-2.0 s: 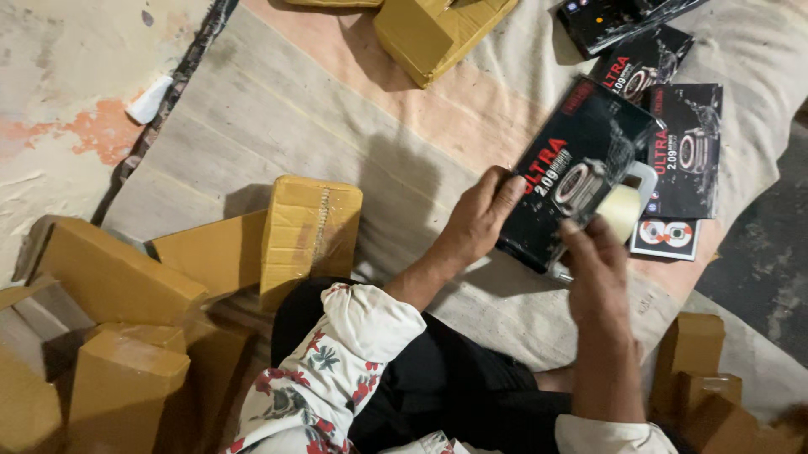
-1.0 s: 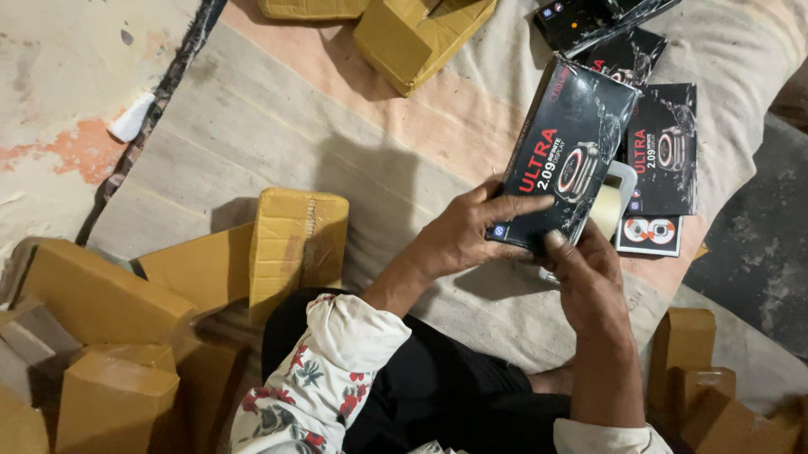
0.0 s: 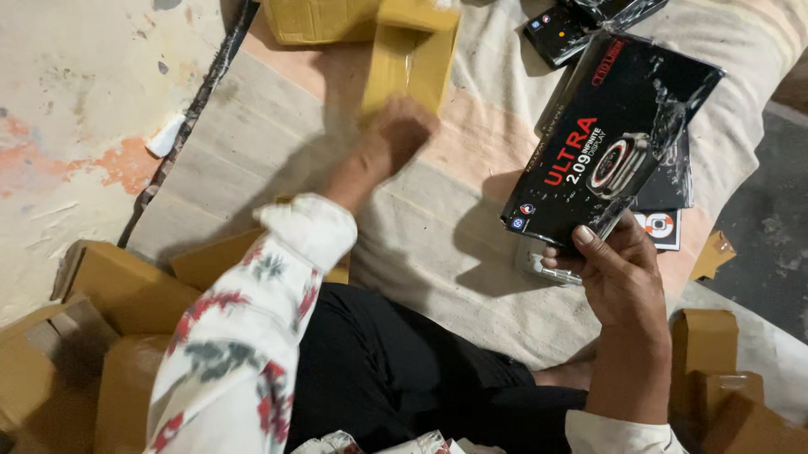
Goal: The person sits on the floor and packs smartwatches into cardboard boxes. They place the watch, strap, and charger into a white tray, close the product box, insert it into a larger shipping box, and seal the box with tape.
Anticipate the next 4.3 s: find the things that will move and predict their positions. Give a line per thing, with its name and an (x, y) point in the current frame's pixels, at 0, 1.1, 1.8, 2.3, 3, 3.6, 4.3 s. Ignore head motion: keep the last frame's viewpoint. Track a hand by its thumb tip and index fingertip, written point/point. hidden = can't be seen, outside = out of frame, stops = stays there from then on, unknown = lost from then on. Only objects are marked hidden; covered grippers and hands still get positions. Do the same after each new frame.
black ULTRA smartwatch box: (609, 145) (553, 155) (506, 166) (522, 165) (522, 176) (506, 307) (450, 245)
yellow cardboard shipping box with flaps: (409, 66) (446, 192) (439, 208) (428, 229) (428, 229) (447, 220) (455, 214)
left hand: (431, 129)/(442, 127) (423, 170)/(429, 173) (414, 179)/(412, 171) (432, 221)/(430, 212) (470, 249)/(435, 219) (475, 245)/(475, 226) (424, 251)/(412, 217)
right hand: (583, 230)/(581, 204) (564, 221)/(554, 195) (511, 216)/(503, 201) (517, 216)/(514, 199) (520, 219)/(517, 202) (593, 293)/(559, 270) (483, 242)/(492, 218)

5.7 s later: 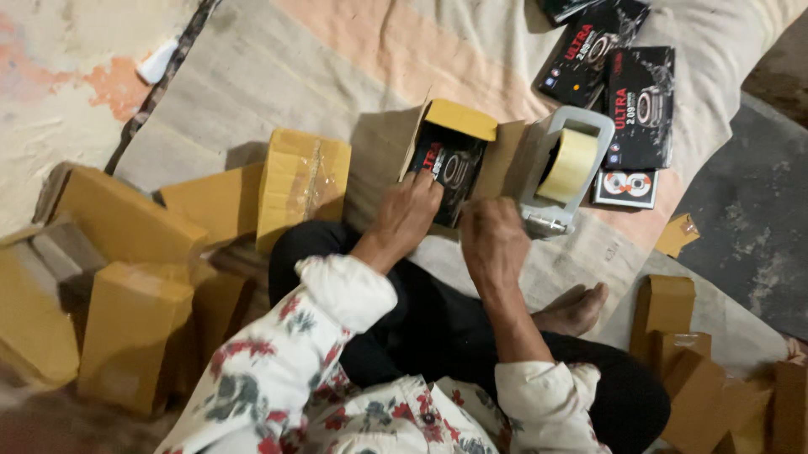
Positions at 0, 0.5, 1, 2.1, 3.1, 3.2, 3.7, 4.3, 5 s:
left hand: (429, 201)/(431, 197) (428, 165)/(422, 154) (449, 184)/(451, 130) (520, 223)/(485, 153) (523, 228)/(490, 154) (492, 225)/(471, 160) (412, 220)/(418, 199) (466, 154)/(476, 111) (464, 148)/(469, 107)
right hand: (468, 208)/(473, 208) (461, 242)/(486, 204) (461, 208)/(512, 175) (553, 196)/(546, 207) (517, 253)/(510, 263) (513, 244)/(503, 250) (456, 150)/(449, 163) (466, 161)/(460, 169) (449, 217)/(433, 228)

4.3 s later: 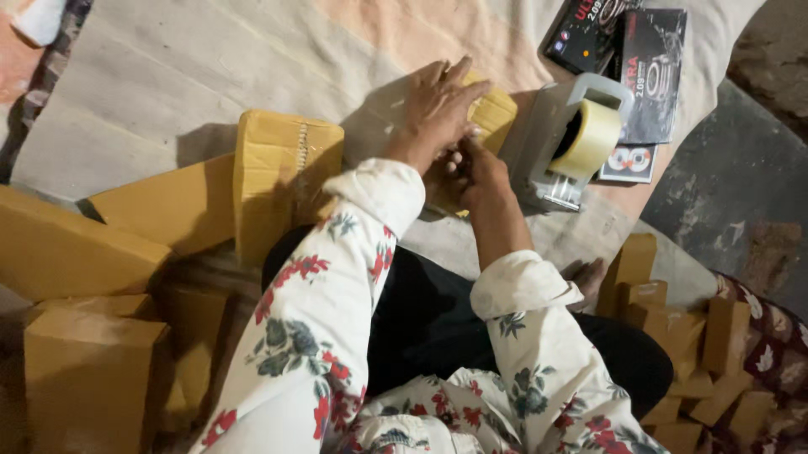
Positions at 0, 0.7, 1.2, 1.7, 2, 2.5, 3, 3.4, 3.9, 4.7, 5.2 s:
yellow cardboard shipping box with flaps: (470, 132) (458, 137) (453, 121) (443, 123) (445, 131) (473, 174) (441, 165) (465, 156) (463, 147) (572, 235) (635, 304)
left hand: (474, 125)/(491, 73) (468, 116)/(477, 64) (450, 115)/(377, 105) (425, 91)/(397, 63) (432, 85)/(404, 80) (416, 71)/(417, 98) (415, 112)/(380, 116) (423, 79)/(413, 82) (444, 92)/(415, 84) (569, 280)/(524, 213) (695, 303)/(633, 209)
right hand: (467, 128)/(461, 139) (451, 197)/(432, 210) (449, 115)/(511, 125) (442, 86)/(476, 68) (444, 89)/(468, 88) (454, 164)/(480, 130) (452, 172)/(488, 143) (421, 112)/(432, 85) (466, 170)/(517, 165) (570, 275)/(601, 217) (685, 332)/(686, 270)

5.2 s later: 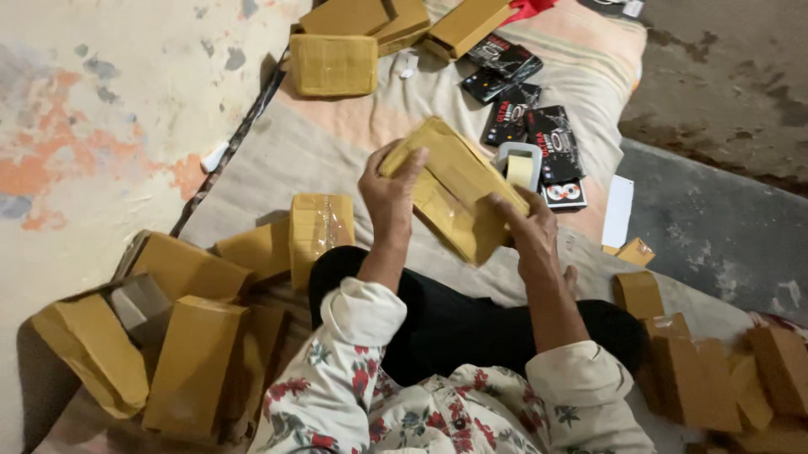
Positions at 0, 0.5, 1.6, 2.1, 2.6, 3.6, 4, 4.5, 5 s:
yellow cardboard shipping box with flaps: (452, 189) (454, 215) (428, 210) (423, 214) (480, 202) (660, 242) (685, 344) hidden hidden
taped yellow cardboard box: (322, 232) (322, 232) (322, 232) (322, 232) (322, 232) (322, 232) (322, 232) (322, 232) (321, 213)
left hand: (424, 149)/(404, 139) (424, 188)/(402, 171) (394, 191)/(377, 178) (403, 196)/(386, 179) (444, 218)/(424, 219) (460, 246)/(453, 227) (417, 260)/(414, 255) (318, 217)/(302, 208) (312, 241)/(280, 241)
right hand: (491, 199)/(503, 186) (494, 195)/(505, 173) (438, 261)/(467, 169) (430, 265)/(464, 171) (514, 206)/(518, 186) (701, 297)/(684, 284) (718, 328)/(706, 321) (629, 275)/(626, 264) (623, 265)/(616, 257)

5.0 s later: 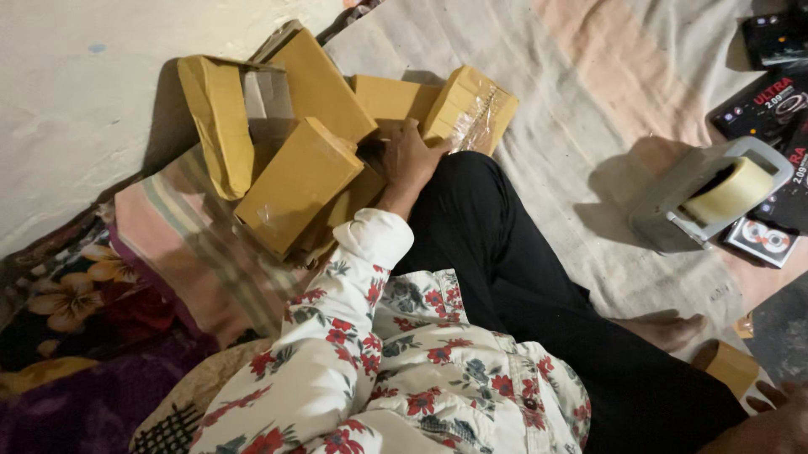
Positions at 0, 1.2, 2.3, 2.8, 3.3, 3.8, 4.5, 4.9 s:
taped yellow cardboard box: (470, 116) (421, 52) (394, 70) stops
plain brown cardboard box: (394, 103) (488, 58) (622, 36) stops
black ULTRA smartwatch box: (789, 183) (789, 183) (789, 183) (769, 170) (604, 144) (591, 155) (591, 153) (583, 139)
left hand: (450, 145)/(415, 125) (468, 89)/(428, 41) (576, 141)/(557, 146) (591, 145)/(575, 147) (596, 133)/(581, 137) (586, 153)/(569, 153) (601, 151)/(586, 146) (587, 143)/(577, 132)
right hand: (771, 377)/(767, 362) (780, 390)/(783, 377) (619, 247)/(611, 245) (726, 186)/(804, 168) (656, 171)/(650, 165) (588, 186)/(584, 191) (596, 179)/(584, 177) (602, 196)/(582, 204)

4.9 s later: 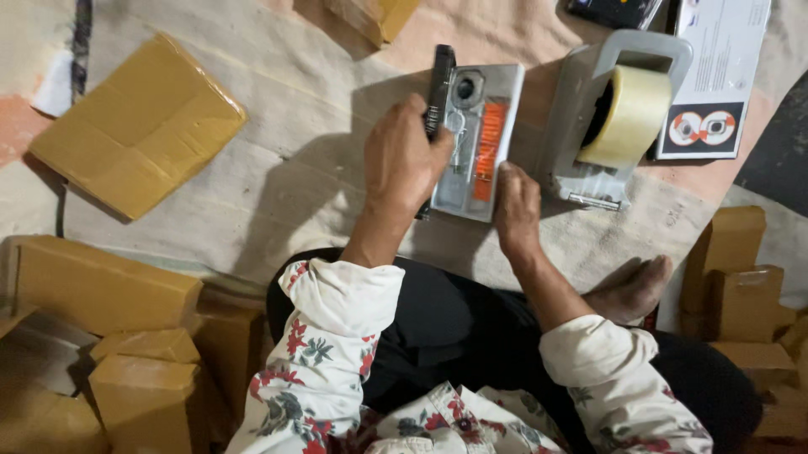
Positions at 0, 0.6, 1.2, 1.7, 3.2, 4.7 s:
black ULTRA smartwatch box: (436, 120) (407, 111) (398, 85) (399, 78) stops
white tray with watch and orange strap: (477, 141) (489, 127) (545, 99) (537, 119) (543, 138) (562, 99)
left hand: (443, 122)/(423, 108) (416, 87)/(371, 53) (437, 130)/(444, 106) (436, 97)/(471, 114) (453, 89)/(458, 110) (435, 91)/(476, 96)
right hand: (500, 161)/(483, 167) (506, 152)/(495, 142) (565, 155)/(555, 121) (507, 175)/(516, 157) (669, 132)/(637, 107) (613, 138)/(591, 128)

